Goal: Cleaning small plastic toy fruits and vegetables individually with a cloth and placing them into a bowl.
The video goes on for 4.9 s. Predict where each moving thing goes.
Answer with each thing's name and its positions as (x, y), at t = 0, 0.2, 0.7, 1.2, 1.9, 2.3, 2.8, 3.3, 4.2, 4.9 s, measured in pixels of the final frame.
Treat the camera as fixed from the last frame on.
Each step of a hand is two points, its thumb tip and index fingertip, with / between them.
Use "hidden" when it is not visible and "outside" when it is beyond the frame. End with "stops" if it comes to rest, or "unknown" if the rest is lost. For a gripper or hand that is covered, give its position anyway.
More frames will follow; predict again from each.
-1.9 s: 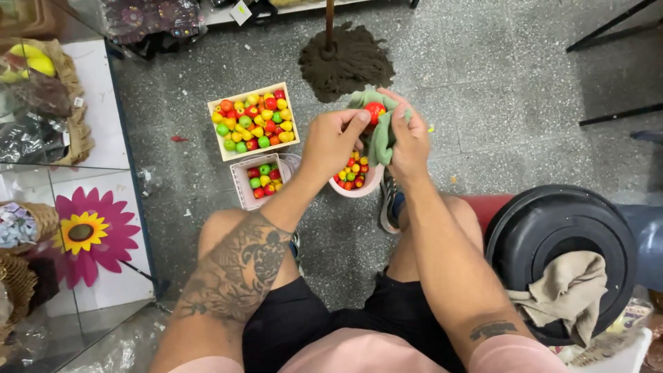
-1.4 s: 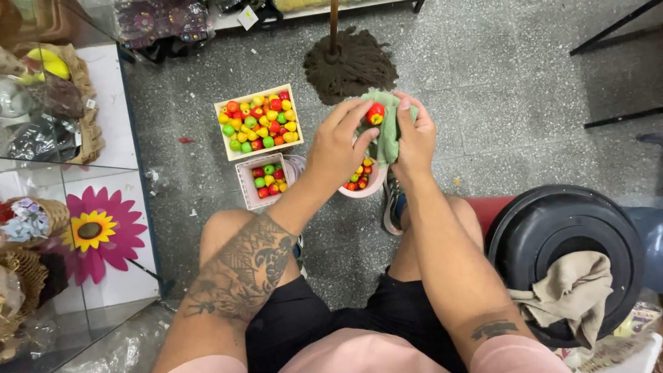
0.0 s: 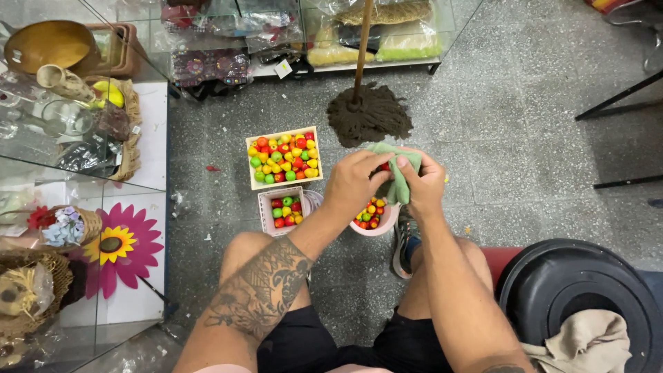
left hand: (394, 173)/(395, 154) (394, 171)/(394, 149) (397, 168)/(398, 156) (392, 171)/(394, 154) (389, 168)/(383, 147) (390, 169)/(384, 153) (390, 173)/(385, 156) (392, 183)/(396, 161) (389, 173)/(395, 153) (385, 162)/(386, 146)
right hand: (393, 155)/(397, 147) (397, 153)/(398, 146) (403, 150)/(399, 153) (410, 153)/(398, 160) (400, 151)/(397, 160) (396, 150)/(397, 166) (397, 153)/(402, 161) (403, 152)/(401, 151) (403, 157)/(397, 152) (405, 157)/(406, 149)

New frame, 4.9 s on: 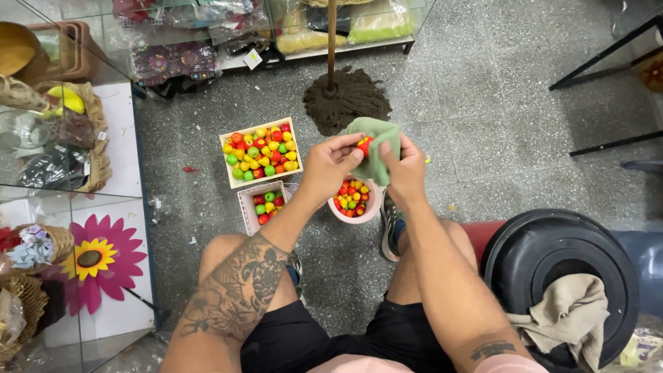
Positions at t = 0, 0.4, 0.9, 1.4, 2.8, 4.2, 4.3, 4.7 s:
red and yellow toy apple: (364, 146) (371, 149) (365, 145) (372, 158) (370, 152) (367, 147) (366, 153) (371, 152)
left hand: (361, 149)/(361, 133) (369, 155)/(366, 134) (362, 149)/(362, 142) (370, 165)/(372, 150) (366, 154)/(366, 132) (366, 152)/(365, 144) stops
right hand: (380, 142)/(382, 134) (386, 134)/(386, 135) (358, 157)/(376, 136) (383, 133)/(383, 147) (381, 131)/(383, 144) (373, 152)/(368, 154) (376, 138)/(373, 152) (386, 134)/(383, 154)

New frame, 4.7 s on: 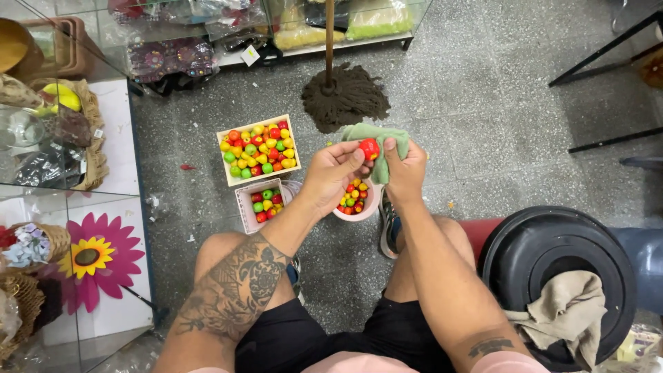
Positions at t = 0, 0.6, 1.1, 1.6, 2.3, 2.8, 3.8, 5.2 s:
green cleaning cloth: (383, 143) (381, 148) (377, 148) (372, 147) (375, 152) (387, 162) (401, 153) (382, 154)
left hand: (363, 152)/(364, 144) (371, 163)/(366, 137) (369, 162)/(366, 139) (359, 146)/(354, 134) (368, 161)/(365, 143) (371, 166)/(363, 136) (306, 195)/(309, 194) (265, 203)/(267, 202)
right hand: (383, 131)/(381, 152) (380, 132)/(380, 146) (368, 137)/(373, 143) (361, 146)/(368, 132) (366, 140)/(373, 150) (380, 134)/(382, 138) (416, 130)/(416, 138) (389, 130)/(394, 140)

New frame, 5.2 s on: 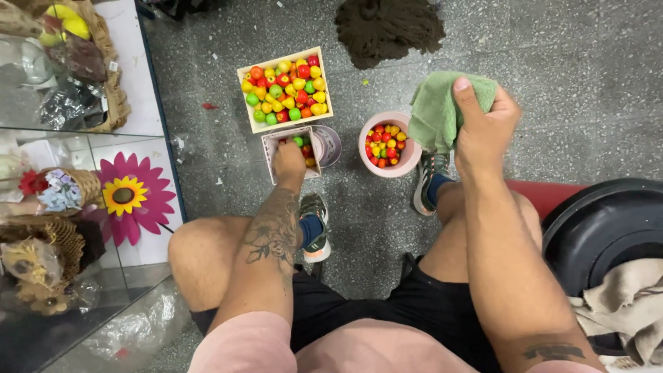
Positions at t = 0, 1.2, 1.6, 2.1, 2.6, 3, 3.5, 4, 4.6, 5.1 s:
green cleaning cloth: (439, 109) (432, 100) (435, 119) (436, 117) (432, 123) (435, 126) (430, 122) (431, 118) (430, 125) (430, 118)
yellow toy pear: hidden (417, 89) (419, 109) (419, 101) (417, 100) (423, 110) (417, 106) (417, 96) stops
left hand: (291, 151)/(293, 149) (414, 100)/(410, 77) (423, 115)/(421, 86) (406, 106)/(410, 73) (412, 105)/(411, 85) (427, 118)/(420, 90) (416, 107)/(417, 88) (410, 105)/(412, 86) (418, 110)/(413, 83) (419, 114)/(411, 86)
right hand: (454, 75)/(459, 90) (433, 99)/(446, 67) (441, 86)/(435, 101) (443, 86)/(438, 90) (443, 85)/(435, 90) (443, 86)/(435, 95) (440, 85)/(432, 102) (417, 97)/(424, 105) (431, 88)/(429, 95) (438, 85)/(426, 96)

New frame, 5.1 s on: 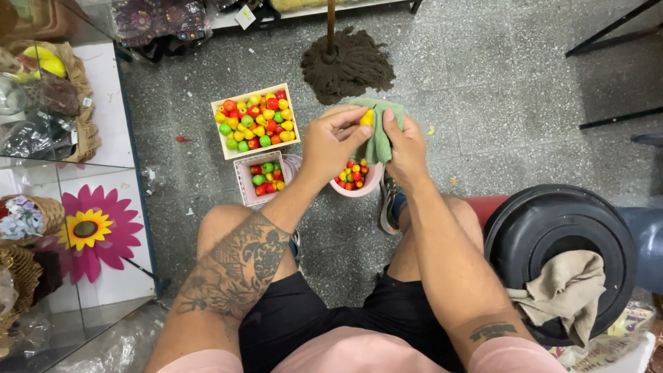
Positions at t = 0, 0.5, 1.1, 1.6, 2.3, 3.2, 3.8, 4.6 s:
left hand: (371, 129)/(364, 108) (371, 128)/(364, 108) (370, 128)/(363, 105) (367, 124)/(365, 104) (368, 127)/(366, 109) (357, 118)/(365, 119) (364, 125)/(363, 106) (374, 135)/(370, 113)
right hand: (384, 106)/(376, 115) (378, 108)/(377, 114) (374, 110)/(376, 112) (385, 106)/(384, 112) (380, 108)/(380, 116) (364, 131)/(379, 109) (377, 119)/(376, 109) (384, 108)/(381, 112)

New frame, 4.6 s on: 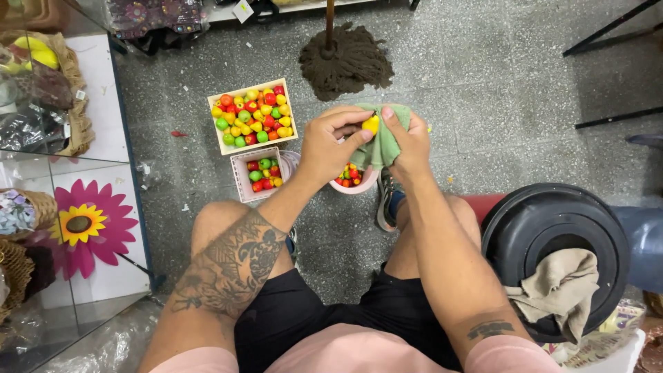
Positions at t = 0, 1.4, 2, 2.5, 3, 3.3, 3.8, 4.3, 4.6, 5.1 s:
green cleaning cloth: (383, 140) (376, 132) (378, 128) (379, 135) (380, 132) (400, 117) (393, 111) (354, 136) (339, 132) (333, 129)
yellow toy pear: (370, 125) (364, 113) (365, 119) (367, 121) (362, 123) (364, 141) hidden hidden hidden hidden
left hand: (373, 132)/(369, 110) (361, 117)/(358, 103) (359, 117)/(365, 117) (363, 124)/(360, 99) (353, 116)/(357, 111) (364, 147)/(359, 135) (343, 128)/(340, 121) (267, 163)/(263, 165) (275, 175)/(275, 176) (269, 173)/(272, 174)
right hand: (384, 104)/(380, 109) (370, 108)/(375, 105) (361, 133)/(373, 108) (374, 109)/(376, 106) (376, 106)/(380, 106) (414, 95)/(414, 102) (423, 94)/(411, 88) (378, 106)/(364, 106) (353, 103)/(343, 104) (347, 98)/(338, 103)

